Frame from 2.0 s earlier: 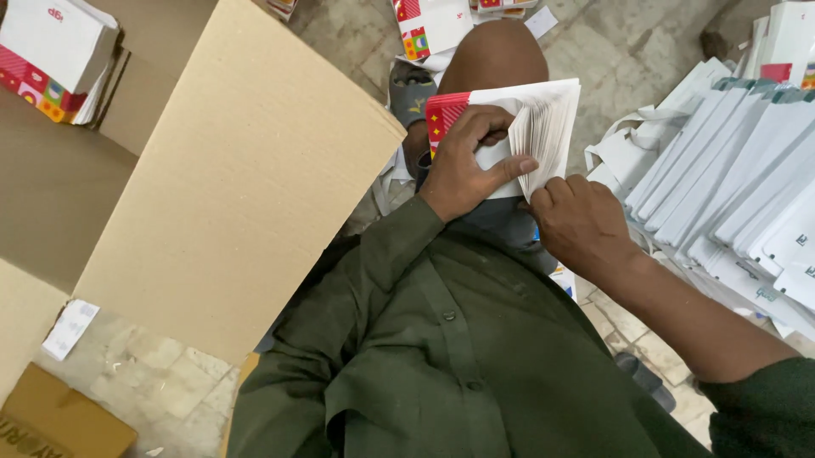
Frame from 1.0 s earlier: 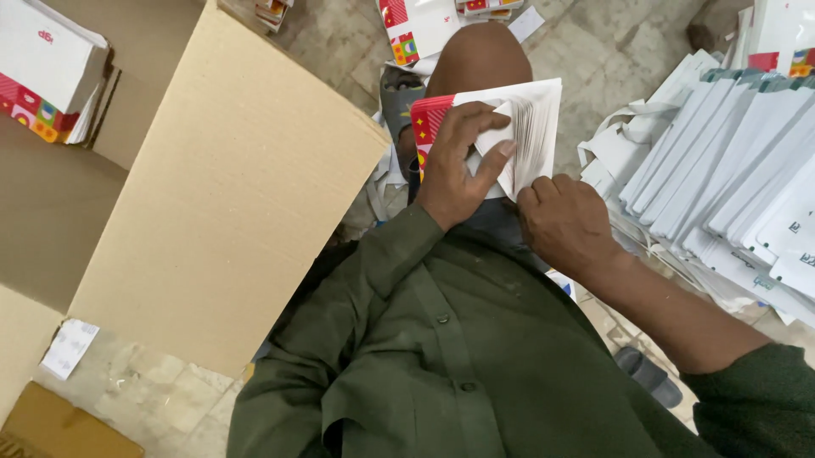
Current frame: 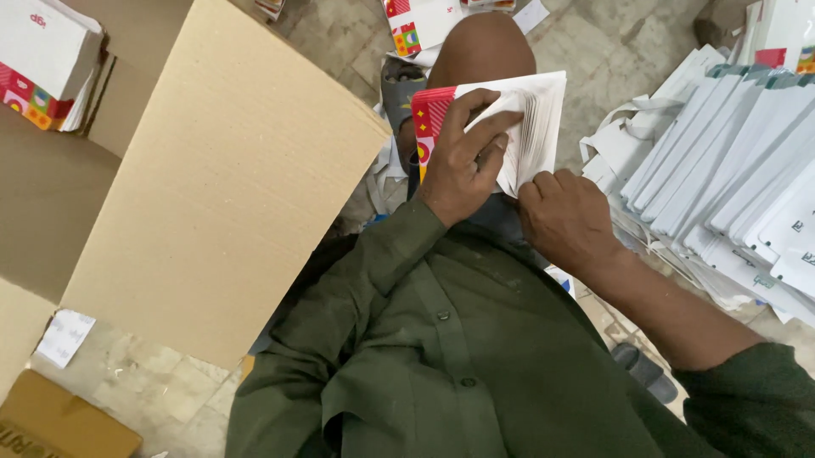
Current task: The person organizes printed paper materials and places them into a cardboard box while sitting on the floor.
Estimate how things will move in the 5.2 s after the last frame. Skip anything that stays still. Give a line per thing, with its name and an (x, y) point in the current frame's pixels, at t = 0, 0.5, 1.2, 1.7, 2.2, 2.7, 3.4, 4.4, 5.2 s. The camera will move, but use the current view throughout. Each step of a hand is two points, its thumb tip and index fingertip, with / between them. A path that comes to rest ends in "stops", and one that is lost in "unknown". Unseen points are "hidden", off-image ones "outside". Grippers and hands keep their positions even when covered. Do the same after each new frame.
stack of white igp paper pouches with red patterned band: (493, 131) (493, 134) (492, 138) (496, 142) (493, 145) stops
left hand: (506, 141)/(514, 116) (523, 152)/(505, 118) (526, 157)/(508, 120) (510, 151)/(508, 103) (528, 158)/(506, 115) (524, 157)/(507, 118) (529, 164)/(512, 122) (513, 159)/(494, 107) (524, 164)/(508, 124)
right hand: (523, 203)/(534, 208) (520, 205)/(533, 209) (508, 207)/(532, 211) (526, 199)/(552, 207) (518, 208)/(534, 210) (514, 209)/(533, 212) (513, 210)/(530, 213) (514, 222)/(543, 218) (532, 224)/(528, 216)

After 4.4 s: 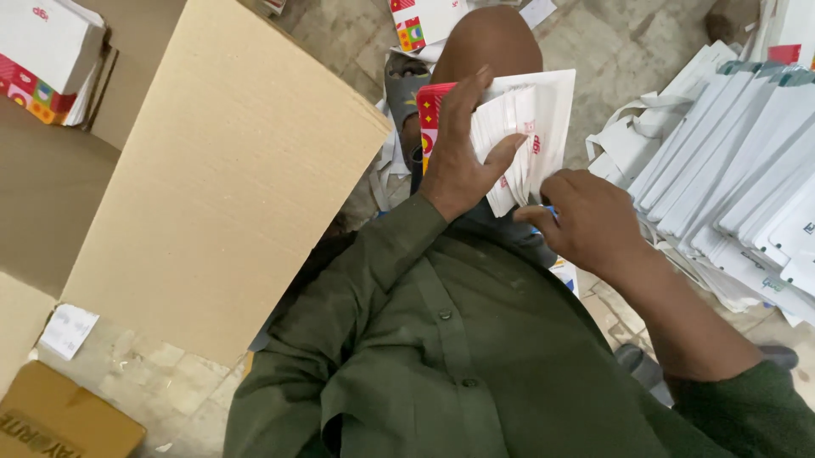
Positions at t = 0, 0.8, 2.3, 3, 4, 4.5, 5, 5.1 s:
left hand: (519, 144)/(500, 88) (531, 149)/(515, 107) (526, 140)/(514, 99) (536, 150)/(523, 105) (532, 153)/(517, 106) (528, 148)/(516, 105) (521, 145)/(526, 115) (534, 151)/(524, 115)
right hand: (521, 209)/(550, 204) (539, 211)/(535, 202) (537, 213)/(536, 208) (532, 214)/(531, 210) (522, 212)/(545, 208) (532, 196)/(548, 203) (537, 215)/(536, 208) (535, 216)/(533, 209)

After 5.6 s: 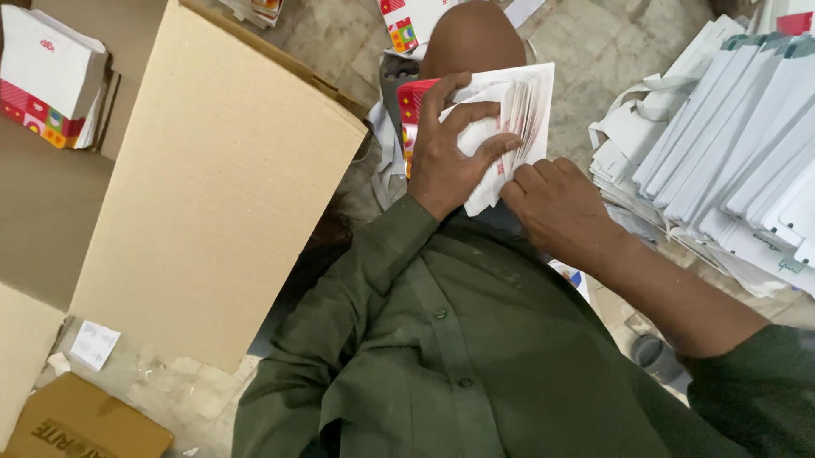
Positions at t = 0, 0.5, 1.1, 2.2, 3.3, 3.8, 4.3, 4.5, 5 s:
left hand: (517, 145)/(494, 110) (502, 139)/(474, 100) (479, 140)/(508, 104) (515, 148)/(490, 94) (512, 142)/(485, 100) (499, 140)/(511, 92) (520, 150)/(506, 94) (523, 153)/(503, 96) (521, 152)/(504, 101)
right hand: (525, 208)/(521, 201) (528, 185)/(560, 192) (515, 186)/(550, 197) (522, 191)/(537, 194) (526, 194)/(535, 194) (524, 193)/(546, 197) (541, 203)/(537, 196) stops

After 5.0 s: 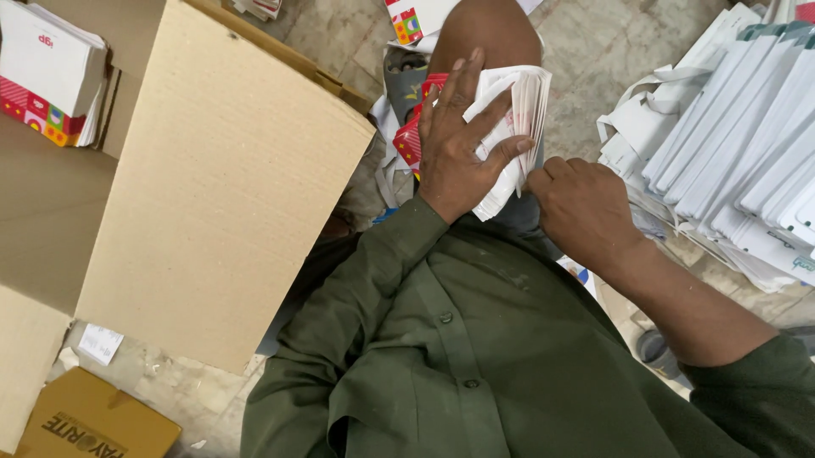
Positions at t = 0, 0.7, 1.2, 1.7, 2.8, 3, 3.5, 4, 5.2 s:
left hand: (531, 146)/(515, 92) (526, 141)/(507, 87) (517, 139)/(511, 71) (516, 141)/(517, 83) (494, 132)/(512, 88) (493, 133)/(503, 91) (529, 146)/(499, 94) stops

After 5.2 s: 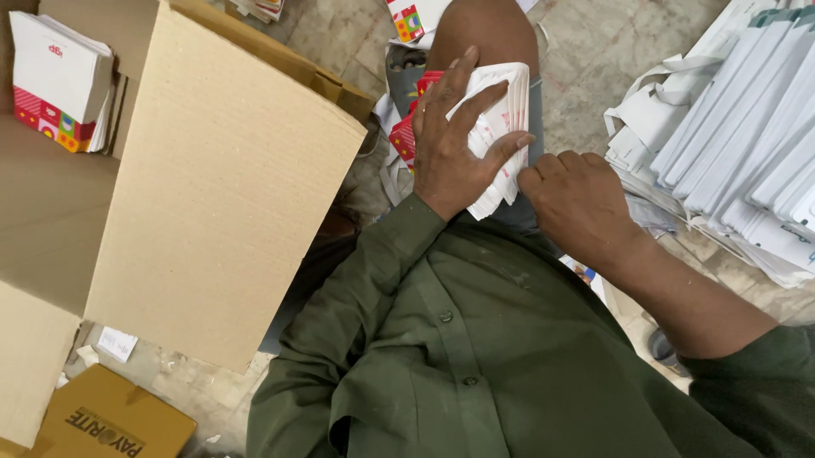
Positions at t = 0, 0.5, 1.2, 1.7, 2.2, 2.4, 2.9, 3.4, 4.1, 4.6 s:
stack of white igp paper pouches with red patterned band: (467, 134) (463, 134) (471, 132) (495, 146) (460, 167) (460, 161) (487, 146) (474, 181) (430, 195) (473, 97)
left hand: (526, 143)/(501, 89) (521, 138)/(495, 91) (522, 129)/(513, 76) (476, 158)/(426, 71) (469, 201)/(456, 167) (458, 189)/(450, 164) (470, 173)/(465, 148) (449, 191)/(479, 159) (440, 199)/(443, 166) (446, 112)/(433, 69)
right hand: (542, 193)/(538, 191) (542, 194)/(538, 192) (498, 192)/(536, 127) (528, 177)/(546, 137) (525, 182)/(562, 112) (548, 184)/(579, 103) (537, 164)/(553, 105) (510, 191)/(574, 128) (474, 197)/(497, 157) (571, 194)/(530, 131)

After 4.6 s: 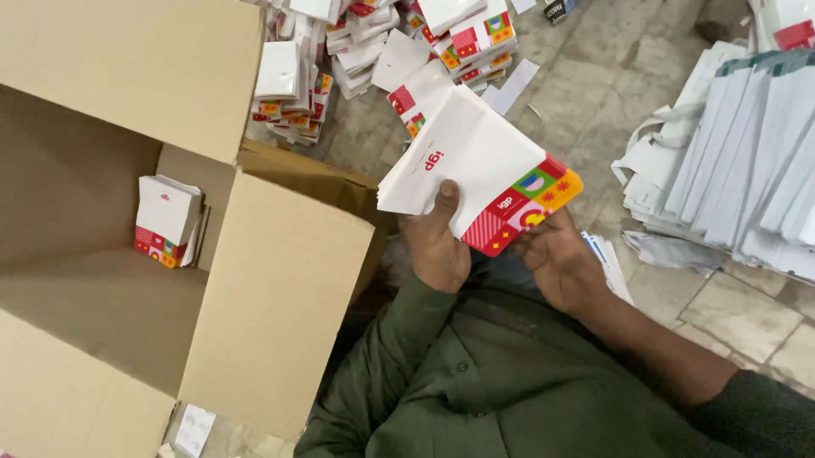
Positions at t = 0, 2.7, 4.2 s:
stack of white igp paper pouches with red patterned band: (478, 172) (143, 249) (143, 249)
left hand: (450, 186)/(438, 158) (498, 228)/(485, 189) (441, 169)/(441, 156)

